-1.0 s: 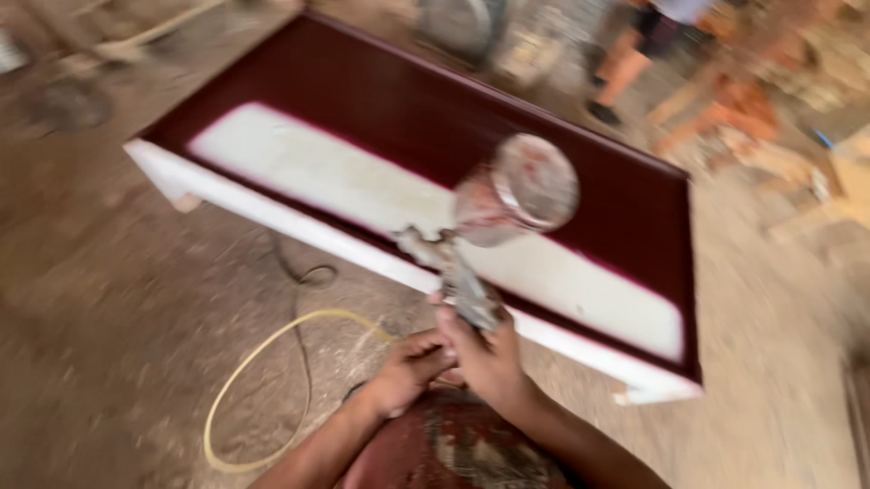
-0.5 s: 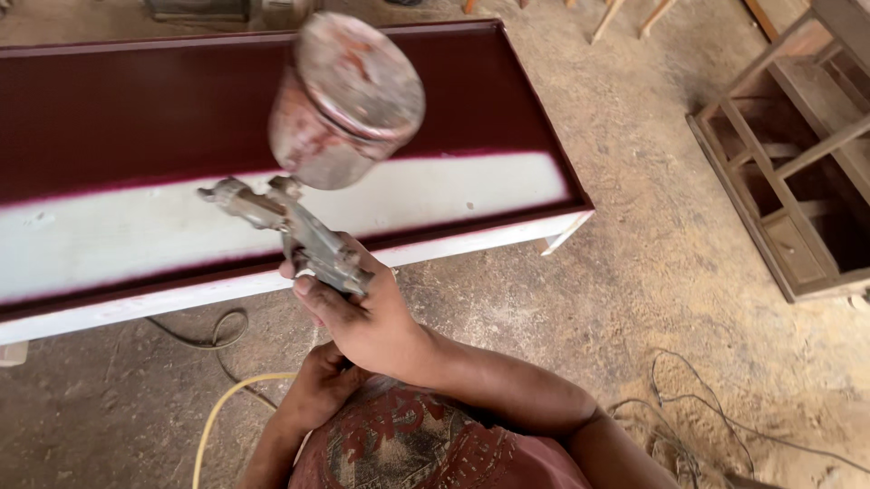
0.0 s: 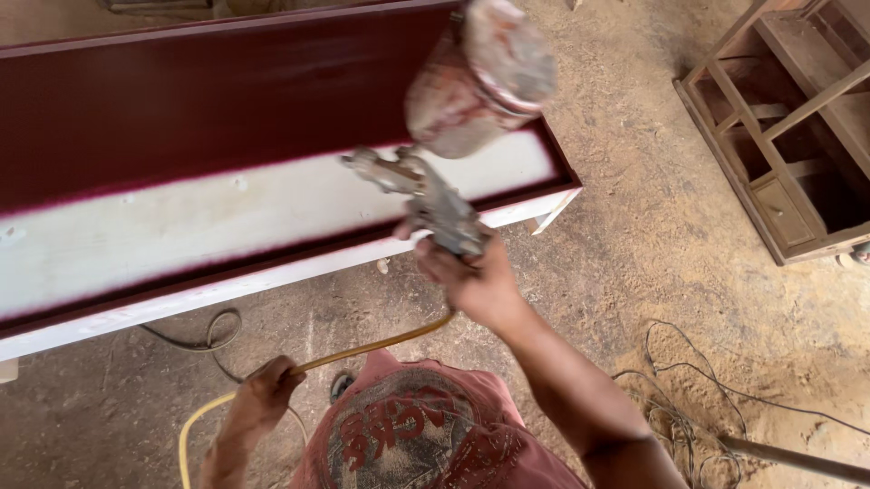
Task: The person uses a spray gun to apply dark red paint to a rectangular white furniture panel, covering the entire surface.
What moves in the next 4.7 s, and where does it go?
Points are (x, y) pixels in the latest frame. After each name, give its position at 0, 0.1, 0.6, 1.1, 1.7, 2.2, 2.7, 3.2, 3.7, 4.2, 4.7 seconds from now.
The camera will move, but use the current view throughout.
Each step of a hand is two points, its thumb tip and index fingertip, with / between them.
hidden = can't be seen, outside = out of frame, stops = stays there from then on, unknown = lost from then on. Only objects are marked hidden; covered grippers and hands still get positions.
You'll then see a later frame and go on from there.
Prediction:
metal spray gun with paint cup: (443, 160) (486, 172) (529, 262) (531, 249) (517, 252) (525, 251) (514, 247) (510, 240) (482, 245) (467, 259) (468, 253)
yellow air hose: (333, 357) (338, 353) (387, 339) (390, 357) (397, 358) (392, 352) (390, 352) (375, 342) (357, 349) (338, 376) (337, 379)
left hand: (302, 375)/(299, 381) (283, 376)/(281, 386) (331, 369)/(327, 371) (342, 401)/(337, 400) (349, 403)/(343, 403) (355, 394)/(352, 393) (355, 395)/(348, 394) (337, 386)/(336, 389) (320, 401)/(314, 396) (307, 422)/(299, 419) (311, 423)/(302, 415)
right hand: (423, 250)/(410, 222) (456, 255)/(446, 232) (513, 318)/(506, 295) (519, 302)/(506, 303) (505, 307)/(496, 307) (512, 306)/(502, 304) (502, 304)/(494, 301) (496, 296)/(487, 294) (475, 309)/(464, 300) (464, 323)/(453, 313) (468, 318)/(457, 310)

